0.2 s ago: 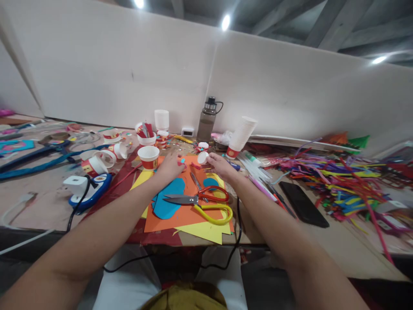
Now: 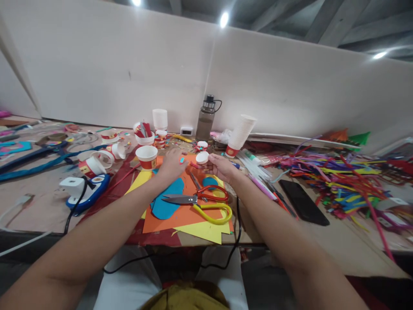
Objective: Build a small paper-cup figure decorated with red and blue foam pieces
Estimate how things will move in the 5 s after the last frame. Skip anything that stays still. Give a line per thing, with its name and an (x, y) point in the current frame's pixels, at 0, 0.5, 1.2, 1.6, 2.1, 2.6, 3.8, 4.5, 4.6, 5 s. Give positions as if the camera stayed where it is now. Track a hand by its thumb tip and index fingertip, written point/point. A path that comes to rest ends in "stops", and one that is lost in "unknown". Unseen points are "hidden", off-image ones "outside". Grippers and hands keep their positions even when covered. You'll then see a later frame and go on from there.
red cup figure body with blue strips: (181, 161) hidden hidden (183, 166) (183, 166) (185, 157) (210, 153) stops
left hand: (187, 160)/(187, 155) (200, 161)/(197, 151) (201, 164)/(197, 147) (202, 164)/(200, 148) (175, 157)/(173, 159) (176, 152)/(175, 152) (198, 162)/(197, 147) (199, 166)/(199, 144) (199, 166)/(199, 145) (202, 163)/(202, 153)
right hand: (208, 156)/(204, 159) (206, 154)/(204, 159) (201, 161)/(195, 158) (198, 164)/(195, 155) (201, 161)/(203, 154) (194, 170)/(198, 159) (200, 167)/(204, 146) (201, 167)/(206, 147) (201, 167)/(207, 147) (202, 166)/(209, 150)

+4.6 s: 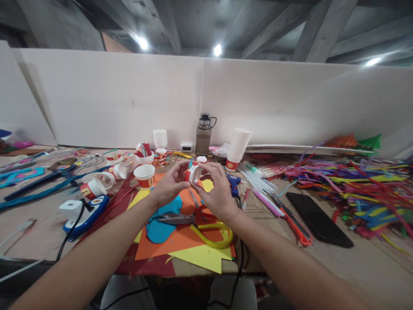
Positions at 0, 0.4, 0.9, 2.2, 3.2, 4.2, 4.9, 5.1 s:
white cut-off paper cup base: (194, 174) (197, 175) (191, 176) (175, 169) (177, 170) (182, 175) stops
red cup figure body with blue strips: (188, 173) (191, 173) (186, 171) (179, 182) (173, 179) (176, 188) stops
red and clear pen: (245, 200) (245, 200) (245, 200) (245, 200) (265, 184) (213, 200) stops
left hand: (191, 183)/(192, 162) (194, 179)/(196, 169) (193, 171)/(195, 169) (180, 165)/(179, 162) (178, 168)/(179, 166) (185, 172)/(184, 173) stops
right hand: (194, 183)/(197, 164) (196, 182)/(201, 166) (190, 186)/(195, 170) (255, 162)/(255, 160) (251, 182)/(254, 182) (197, 189)/(197, 187) stops

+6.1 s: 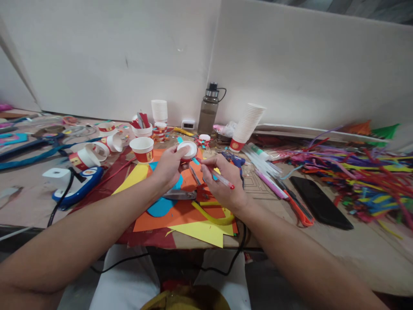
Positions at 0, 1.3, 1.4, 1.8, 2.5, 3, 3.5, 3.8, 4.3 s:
white cut-off paper cup base: (187, 150) (187, 150) (187, 150) (188, 151) (189, 151) (194, 153) stops
red cup figure body with blue strips: (185, 159) (185, 159) (185, 159) (186, 161) (187, 161) (188, 150) (190, 156) stops
red and clear pen: (220, 178) (218, 180) (216, 180) (215, 182) (213, 182) (235, 176) (239, 169) stops
left hand: (195, 147)/(192, 148) (193, 147)/(191, 147) (194, 147)/(191, 148) (196, 149)/(192, 151) (196, 149)/(194, 150) (198, 151)/(197, 152) (201, 159)/(204, 154) (204, 159)/(204, 153) (202, 158)/(201, 150)
right hand: (204, 166)/(203, 165) (202, 168)/(202, 167) (201, 170)/(201, 168) (200, 171)/(199, 170) (199, 173)/(198, 173) (214, 163)/(213, 159) (218, 156)/(218, 160) stops

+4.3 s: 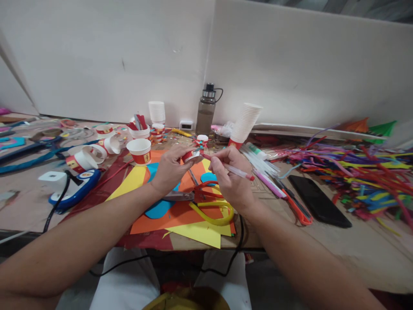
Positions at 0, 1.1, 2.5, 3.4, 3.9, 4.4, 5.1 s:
white cut-off paper cup base: (193, 156) (194, 156) (195, 157) (196, 159) (185, 155) (180, 158) (185, 156)
red cup figure body with blue strips: (187, 158) (188, 158) (188, 160) (189, 161) (186, 163) (179, 166) (185, 163)
red and clear pen: (234, 170) (237, 170) (236, 171) (233, 174) (265, 154) (259, 170) (254, 184)
left hand: (199, 158)/(198, 151) (198, 159)/(200, 150) (199, 160)/(202, 152) (198, 161)/(202, 155) (189, 153)/(184, 149) (177, 152)/(179, 153) (181, 149)/(183, 149)
right hand: (215, 157)/(215, 163) (216, 157)/(216, 164) (214, 158)/(214, 164) (211, 162)/(213, 168) (246, 144)/(243, 143) (256, 183)/(250, 180) (197, 155)/(198, 155)

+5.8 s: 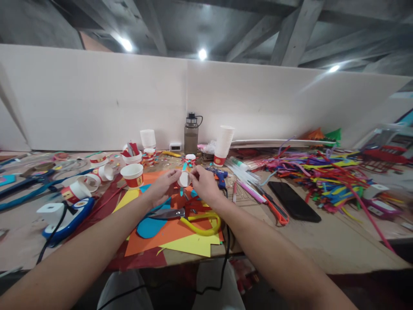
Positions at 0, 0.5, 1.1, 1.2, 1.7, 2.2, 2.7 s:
white cut-off paper cup base: (184, 178) (189, 174) (184, 169) (185, 169) (184, 171) (183, 172) (184, 174)
red cup figure body with blue strips: (182, 183) (172, 176) (165, 180) (165, 181) hidden hidden hidden
left hand: (183, 171)/(185, 176) (172, 166)/(175, 172) (166, 176)/(166, 173) (167, 177)/(166, 172) (183, 176)/(183, 172) (182, 174)/(179, 173) (182, 176)/(179, 176)
right hand: (191, 175)/(190, 177) (196, 171)/(196, 173) (193, 173)/(193, 172) (193, 173)/(193, 172) (191, 173)/(193, 171) (241, 171)/(245, 166) (275, 199)/(299, 194)

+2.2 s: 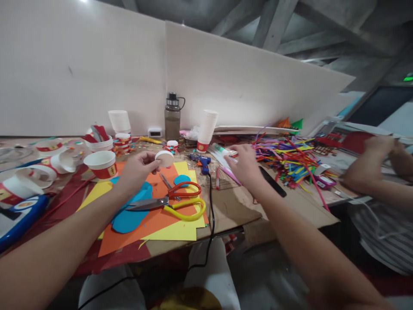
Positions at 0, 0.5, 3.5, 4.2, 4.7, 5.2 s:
right hand: (224, 156)/(227, 150) (251, 180)/(270, 174) unknown

